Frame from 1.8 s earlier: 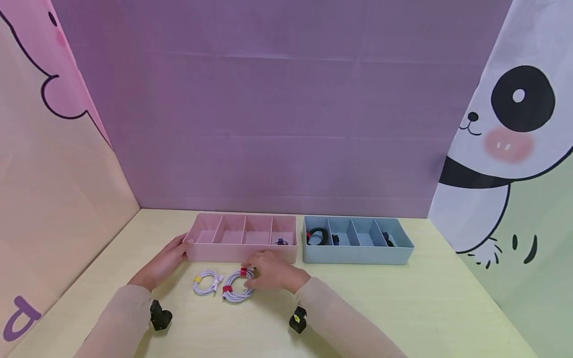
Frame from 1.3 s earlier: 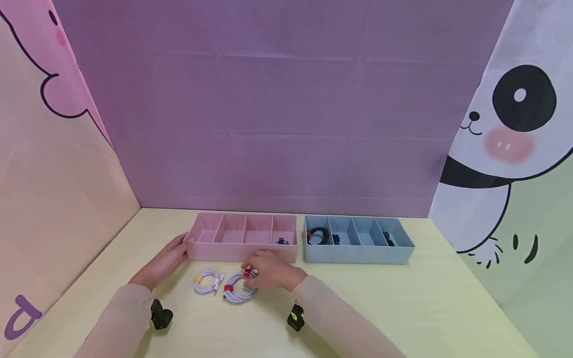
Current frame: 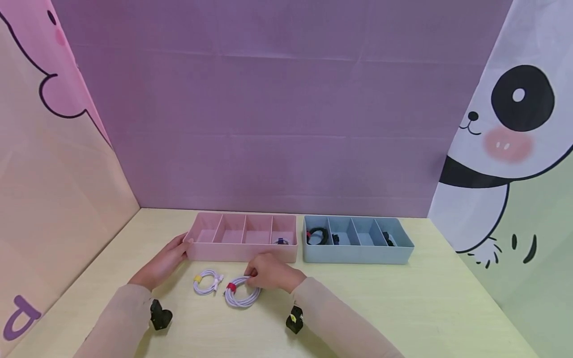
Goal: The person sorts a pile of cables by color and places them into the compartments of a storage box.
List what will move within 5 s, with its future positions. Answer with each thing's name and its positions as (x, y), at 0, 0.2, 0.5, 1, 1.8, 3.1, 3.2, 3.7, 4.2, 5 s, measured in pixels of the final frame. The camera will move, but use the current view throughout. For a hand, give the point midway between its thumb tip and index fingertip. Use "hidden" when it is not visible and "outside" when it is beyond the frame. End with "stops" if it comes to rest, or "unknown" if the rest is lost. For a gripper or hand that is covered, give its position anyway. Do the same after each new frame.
coiled white cable with red ties: (243, 292) (242, 292) (242, 291) (241, 287) (238, 275) (243, 250) (244, 249) (249, 241) (255, 232) (259, 226)
right hand: (241, 278) (242, 278) (243, 276) (242, 274) (241, 265) (249, 244) (249, 243) (253, 236) (257, 230) (260, 223)

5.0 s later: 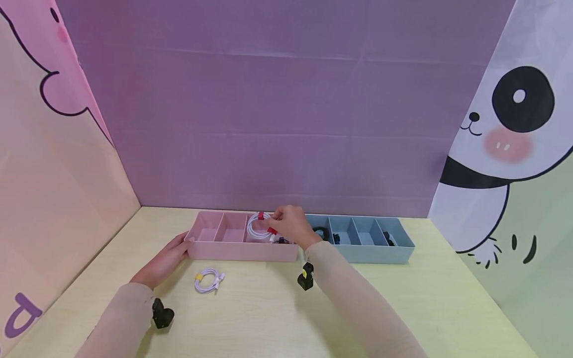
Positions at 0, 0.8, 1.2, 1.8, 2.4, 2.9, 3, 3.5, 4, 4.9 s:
right hand: (261, 222) (260, 220) (259, 221) (257, 223) (254, 225) (246, 229) (244, 230) (234, 238) (225, 250) (214, 269)

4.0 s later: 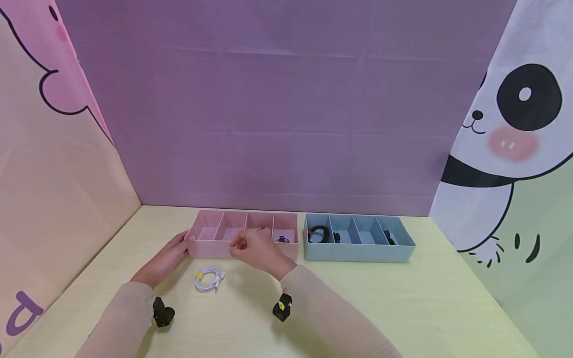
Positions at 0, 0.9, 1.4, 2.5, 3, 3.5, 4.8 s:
right hand: (225, 248) (214, 268) (212, 272) (212, 276) (215, 274) (215, 273) (218, 268)

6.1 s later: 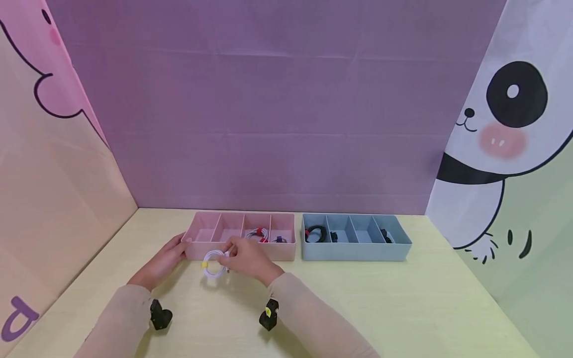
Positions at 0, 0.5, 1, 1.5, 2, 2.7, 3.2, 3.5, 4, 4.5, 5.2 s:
coiled white cable with yellow tie: (215, 265) (220, 247) (225, 236) (231, 228) (232, 227) (230, 237) stops
right hand: (215, 255) (219, 241) (225, 231) (231, 224) (231, 223) (231, 222) (231, 226) (231, 228) (230, 233) (233, 241) (248, 244)

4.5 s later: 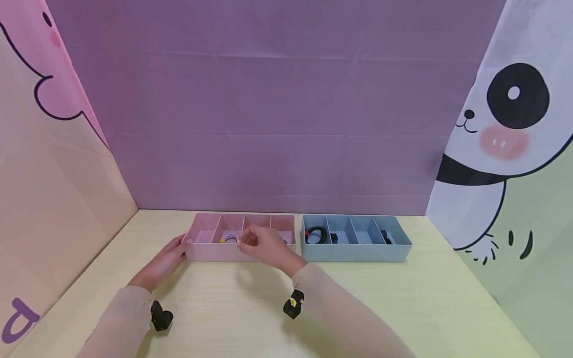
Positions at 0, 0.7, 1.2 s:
right hand: (233, 242) (249, 245) (264, 246)

